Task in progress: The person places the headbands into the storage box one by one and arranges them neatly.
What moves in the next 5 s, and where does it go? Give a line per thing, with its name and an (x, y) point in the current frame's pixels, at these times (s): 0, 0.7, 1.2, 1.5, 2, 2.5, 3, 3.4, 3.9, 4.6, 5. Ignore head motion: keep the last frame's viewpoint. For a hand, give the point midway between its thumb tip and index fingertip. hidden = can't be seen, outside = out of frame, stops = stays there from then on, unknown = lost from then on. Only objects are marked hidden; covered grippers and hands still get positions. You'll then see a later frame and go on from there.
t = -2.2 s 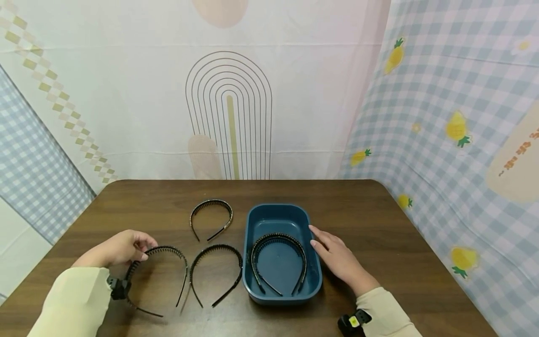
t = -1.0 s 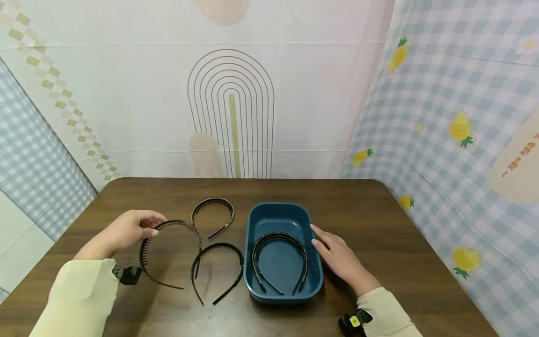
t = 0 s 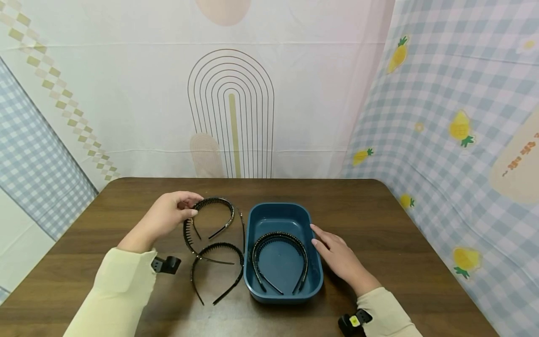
black long-toothed headband: (218, 199) (244, 200) (259, 204) (270, 205) (283, 216) (288, 224) (287, 230) (287, 233) (282, 241) stops
left hand: (202, 206) (230, 205) (245, 207) (257, 209) (273, 217) (283, 225) (286, 229) (287, 230) (288, 227) (275, 204) (254, 201)

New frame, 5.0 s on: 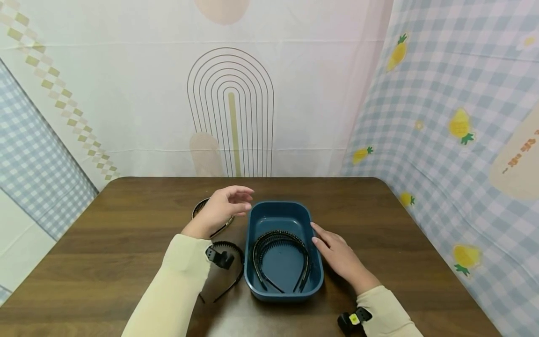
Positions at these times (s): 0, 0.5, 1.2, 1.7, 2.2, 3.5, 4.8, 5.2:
black wavy headband: (221, 243) (221, 243) (221, 243) (221, 243) (224, 243) (225, 244) (216, 214) (222, 203)
left hand: (254, 200) (242, 208) (239, 225) (238, 235) (235, 240) (231, 245) (215, 217) (218, 206)

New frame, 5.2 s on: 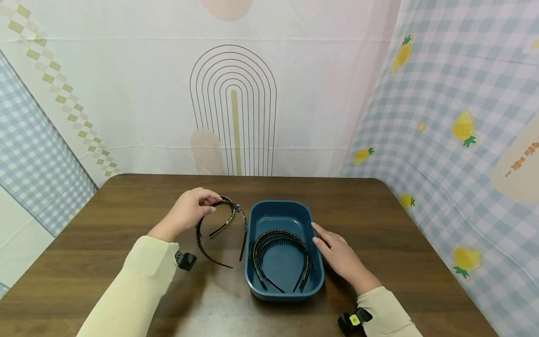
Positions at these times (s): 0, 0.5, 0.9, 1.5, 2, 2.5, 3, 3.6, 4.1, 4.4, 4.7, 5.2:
black wavy headband: (224, 202) (236, 196) (254, 196) (275, 203) (284, 210) (288, 220) (287, 229) (284, 235) stops
left hand: (219, 205) (231, 199) (249, 199) (272, 207) (285, 214) (291, 221) (286, 226) (288, 227) (286, 222) (283, 218) (278, 213) (267, 205)

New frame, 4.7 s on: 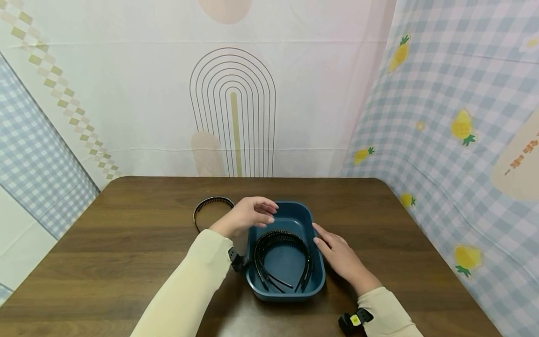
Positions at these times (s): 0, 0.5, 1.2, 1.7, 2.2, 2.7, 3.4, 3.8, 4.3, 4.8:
black headband with rhinestones: (216, 198) (216, 198) (216, 198) (216, 198) (216, 198) (216, 198) (216, 198) (224, 185) stops
left hand: (278, 214) (267, 205) (241, 195) (227, 196) (218, 197) (211, 196) (204, 203) (203, 206) (201, 207) (198, 207)

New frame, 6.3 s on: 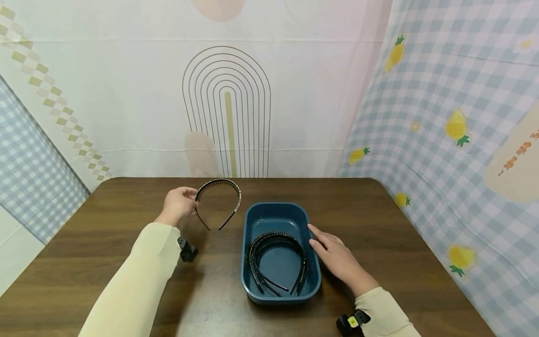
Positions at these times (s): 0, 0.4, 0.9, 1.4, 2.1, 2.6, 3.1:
black headband with rhinestones: (219, 181) (227, 177) (247, 182) (265, 193) (277, 208) (279, 215) (273, 232)
left hand: (199, 199) (207, 197) (225, 203) (241, 212) (255, 227) (259, 233) (260, 242)

